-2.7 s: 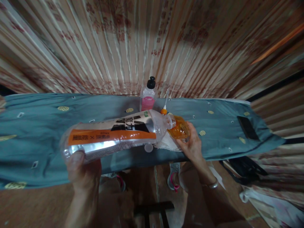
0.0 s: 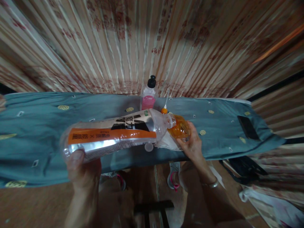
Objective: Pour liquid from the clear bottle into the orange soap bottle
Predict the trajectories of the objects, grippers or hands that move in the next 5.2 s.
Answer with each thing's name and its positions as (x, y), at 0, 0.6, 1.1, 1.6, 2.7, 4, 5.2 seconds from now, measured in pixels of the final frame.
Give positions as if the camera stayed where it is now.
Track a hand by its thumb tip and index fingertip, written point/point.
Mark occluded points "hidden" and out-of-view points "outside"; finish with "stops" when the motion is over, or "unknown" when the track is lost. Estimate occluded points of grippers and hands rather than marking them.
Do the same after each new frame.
large clear bottle with orange and silver label: (116, 134) (116, 134) (117, 134) (122, 131) (125, 130) stops
left hand: (86, 145)/(83, 134) (86, 145)/(84, 136) (84, 145)/(84, 134) (91, 140)/(88, 122) (98, 144)/(83, 117) (95, 144)/(77, 116) (96, 143)/(82, 119)

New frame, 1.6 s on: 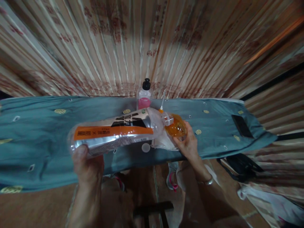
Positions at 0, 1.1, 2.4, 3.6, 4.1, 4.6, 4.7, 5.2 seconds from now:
left hand: (88, 142)/(85, 124) (94, 145)/(79, 120) (91, 146)/(74, 119) (93, 145)/(78, 122) (95, 145)/(90, 132) (95, 147)/(85, 128) (94, 146)/(84, 127) (93, 145)/(85, 125)

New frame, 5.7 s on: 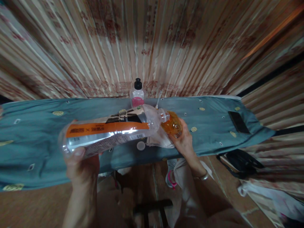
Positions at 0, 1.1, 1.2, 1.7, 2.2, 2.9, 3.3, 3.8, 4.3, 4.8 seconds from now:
left hand: (85, 145)/(77, 127) (85, 146)/(78, 127) (85, 146)/(78, 128) (85, 147)/(77, 125) (86, 146)/(76, 126) (86, 144)/(79, 129) (87, 145)/(76, 124) (87, 144)/(76, 124) (86, 145)/(69, 119) (86, 143)/(71, 120)

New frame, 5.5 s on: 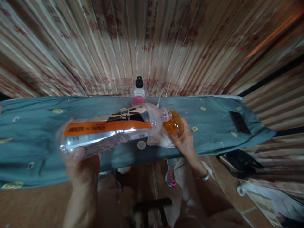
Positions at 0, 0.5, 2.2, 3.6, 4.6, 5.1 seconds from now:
left hand: (87, 145)/(64, 114) (86, 143)/(68, 116) (87, 142)/(81, 121) (87, 144)/(65, 114) (86, 144)/(67, 115) (87, 144)/(63, 114)

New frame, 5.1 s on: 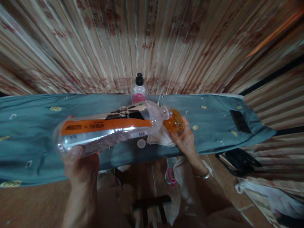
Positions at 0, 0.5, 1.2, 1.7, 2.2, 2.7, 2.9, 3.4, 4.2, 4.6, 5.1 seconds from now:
left hand: (85, 142)/(60, 112) (84, 142)/(66, 115) (84, 142)/(59, 113) (84, 142)/(65, 114) (84, 144)/(62, 112) (82, 144)/(69, 115) (81, 144)/(67, 118) (82, 144)/(73, 118) (83, 143)/(64, 114) (83, 144)/(66, 117) (83, 143)/(67, 118)

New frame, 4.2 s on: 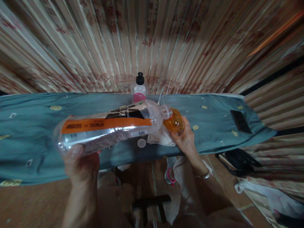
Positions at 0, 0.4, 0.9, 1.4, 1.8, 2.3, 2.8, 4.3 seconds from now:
left hand: (83, 142)/(64, 113) (84, 143)/(66, 116) (83, 142)/(67, 117) (83, 142)/(67, 116) (84, 143)/(61, 110) (83, 142)/(64, 114) (81, 143)/(58, 110) (83, 143)/(61, 112)

